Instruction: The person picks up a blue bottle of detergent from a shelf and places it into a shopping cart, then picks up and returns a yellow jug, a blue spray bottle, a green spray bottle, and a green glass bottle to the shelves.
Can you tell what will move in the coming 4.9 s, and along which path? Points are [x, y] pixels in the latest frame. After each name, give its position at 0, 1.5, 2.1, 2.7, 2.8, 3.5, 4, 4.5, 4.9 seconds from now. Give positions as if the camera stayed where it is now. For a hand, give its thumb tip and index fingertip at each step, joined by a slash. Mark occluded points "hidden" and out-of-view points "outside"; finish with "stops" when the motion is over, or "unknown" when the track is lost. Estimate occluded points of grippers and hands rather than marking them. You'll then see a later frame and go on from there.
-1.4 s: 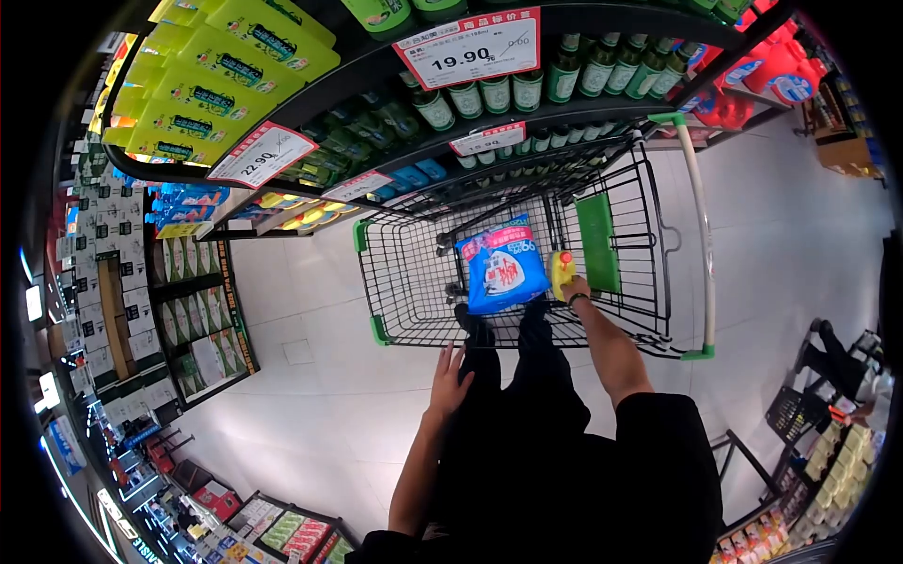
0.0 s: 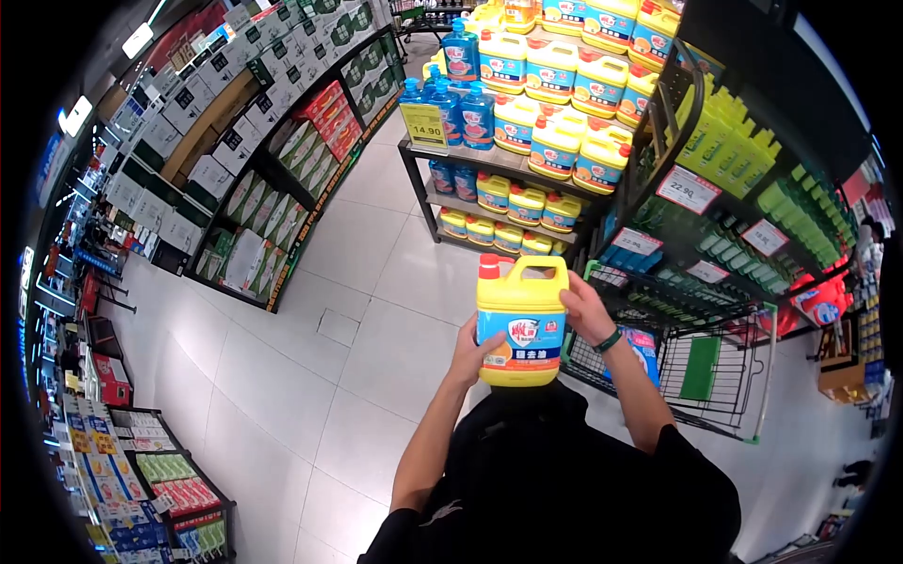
yellow detergent jug with red cap: [521, 323] [486, 121] [501, 138] stops
wire shopping cart with green trim: [677, 355] [677, 355] [677, 355] [677, 355] [677, 355] [661, 347] [658, 354] [647, 348] [626, 352]
left hand: [504, 334]/[503, 314] [485, 102]/[523, 113] [494, 136]/[493, 131] [497, 140]/[488, 126] [498, 142]/[486, 131] [485, 158]/[477, 168] [469, 211]/[466, 216] [446, 298]/[447, 299] [480, 336]/[481, 334]
right hand: [560, 289]/[549, 271] [477, 154]/[475, 152] [495, 138]/[518, 127] [521, 142]/[530, 143] [520, 141]/[526, 144] [564, 312]/[580, 317] [557, 339]/[564, 341] [525, 347]/[546, 339] [507, 351]/[514, 342]

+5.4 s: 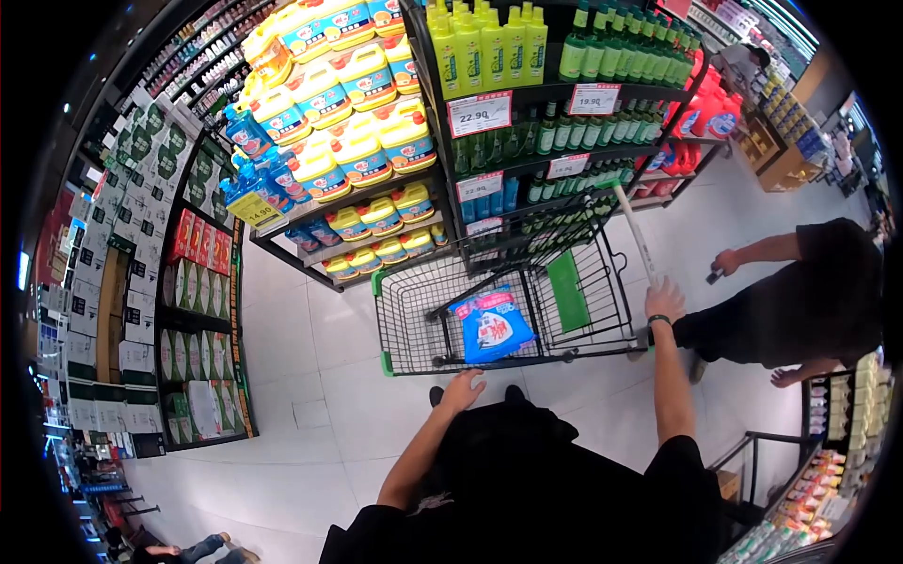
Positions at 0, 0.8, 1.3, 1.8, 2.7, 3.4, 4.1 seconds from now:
wire shopping cart with green trim: [505, 300] [441, 320] [357, 331] [307, 354] [363, 372] [465, 423] [586, 440]
left hand: [484, 383]/[480, 373] [547, 361]/[534, 336] [465, 371]/[432, 355] [418, 401]/[373, 376] [467, 438]/[420, 407] [535, 495]/[511, 470] [584, 529]/[587, 500]
right hand: [654, 291]/[671, 279] [564, 347]/[577, 325] [467, 387]/[484, 350] [421, 392]/[421, 388] [476, 366]/[458, 355] [575, 451]/[564, 437] [645, 486]/[648, 464]

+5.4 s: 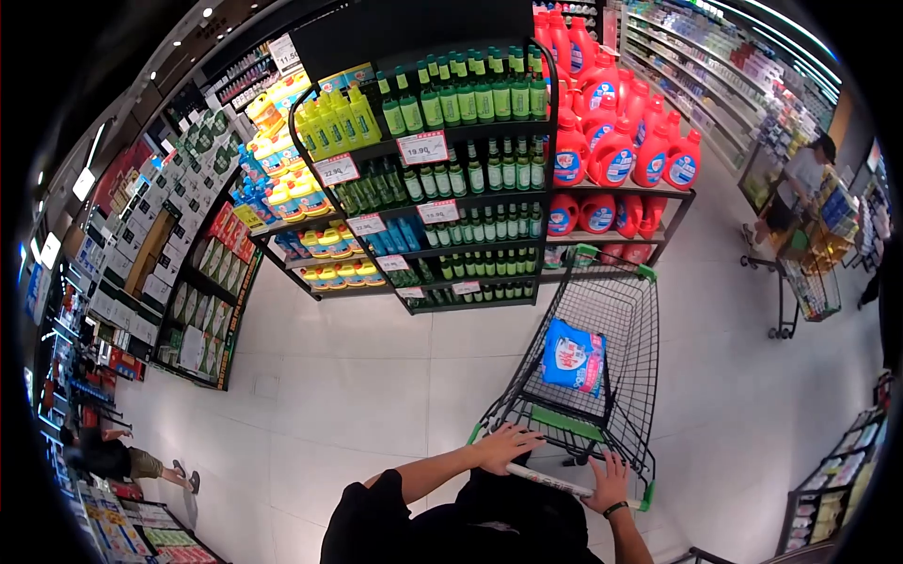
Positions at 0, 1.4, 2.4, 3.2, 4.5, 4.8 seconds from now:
wire shopping cart with green trim: [586, 360] [750, 287] [748, 216] [729, 171] [678, 106] [665, 95]
left hand: [509, 470]/[544, 440] [724, 365]/[738, 339] [757, 280]/[758, 260] [744, 221]/[741, 210] [693, 134]/[689, 125] [678, 121]/[675, 113]
right hand: [580, 498]/[589, 461] [757, 380]/[759, 361] [779, 284]/[775, 272] [763, 224]/[758, 216] [711, 139]/[704, 130] [696, 122]/[690, 115]

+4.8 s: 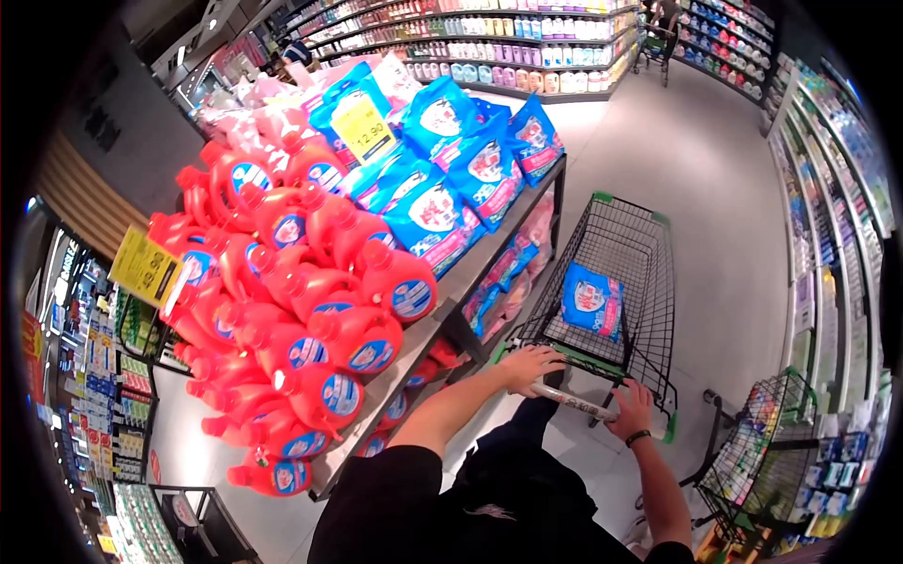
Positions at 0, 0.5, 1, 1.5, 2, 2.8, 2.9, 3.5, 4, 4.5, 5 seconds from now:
blue detergent bag: [591, 300] [591, 300] [633, 178] [641, 148] [632, 40] [512, 40] [503, 57] [505, 92] stops
wire shopping cart with green trim: [611, 296] [629, 242] [643, 197] [643, 169] [629, 125] stops
left hand: [536, 394]/[563, 368] [576, 307]/[582, 299] [603, 238]/[604, 238] [621, 193]/[617, 191] [621, 105]/[613, 98] [520, 54]/[506, 52] [507, 66]/[501, 72] [510, 95]/[499, 94] [516, 98]/[508, 97] [524, 87]/[509, 89] [556, 82]/[550, 75]
right hand: [610, 420]/[615, 394] [648, 304]/[651, 294] [607, 216]/[614, 223] [632, 185]/[637, 192] [623, 71]/[621, 76] [517, 66]/[506, 75] [506, 89]/[498, 101] [522, 124]/[517, 127] [517, 133]/[510, 134] [522, 122]/[519, 130] [588, 127]/[583, 124]

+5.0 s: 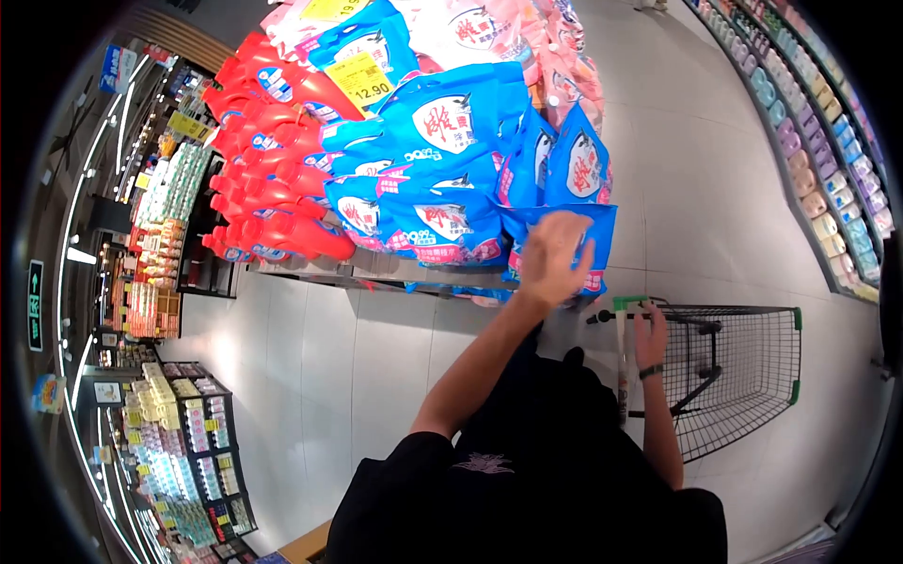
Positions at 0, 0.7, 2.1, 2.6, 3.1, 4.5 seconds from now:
wire shopping cart with green trim: [715, 371] [702, 398] [499, 358] hidden hidden [242, 332]
left hand: [587, 241]/[588, 222] [604, 423]/[617, 409] [334, 444]/[339, 445] [281, 390]/[286, 391] [241, 359]/[245, 359] [209, 223]/[212, 222]
right hand: [636, 318]/[647, 305] [604, 419]/[614, 407] [422, 379]/[434, 381] [310, 320]/[316, 316] [272, 302]/[276, 296] [218, 285]/[221, 284]

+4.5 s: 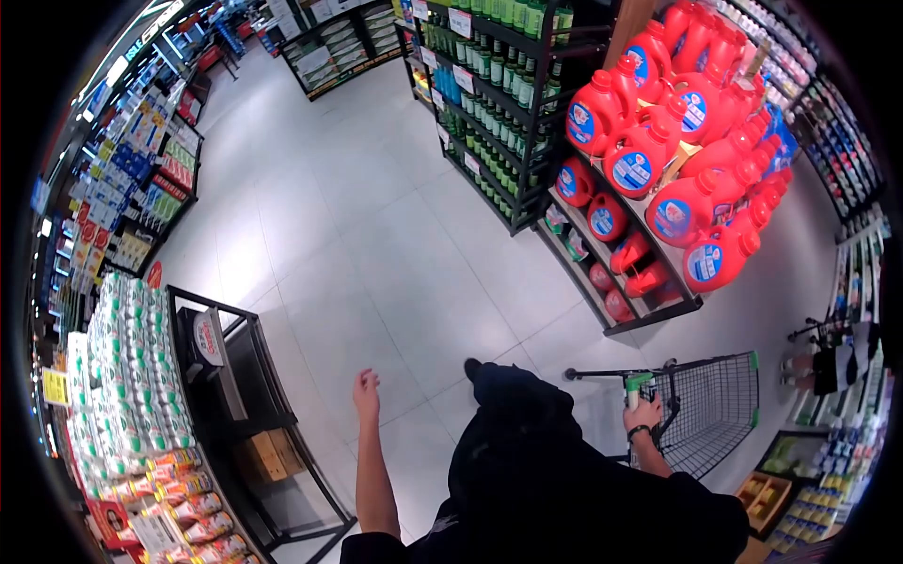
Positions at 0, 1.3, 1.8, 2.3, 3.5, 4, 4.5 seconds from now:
wire shopping cart with green trim: [698, 409] [443, 337] [385, 280] [364, 238] [367, 161] [377, 139] [388, 126]
left hand: [371, 374]/[370, 370] [365, 291]/[382, 283] [293, 276]/[308, 271] [270, 289]/[284, 270] [383, 255]/[394, 229] [339, 168]/[348, 165] [345, 160]/[361, 147]
right hand: [628, 410]/[634, 399] [351, 300]/[361, 292] [292, 317]/[311, 292] [296, 327]/[312, 296] [439, 188]/[436, 164] [446, 184]/[462, 165] [450, 135]/[457, 130]

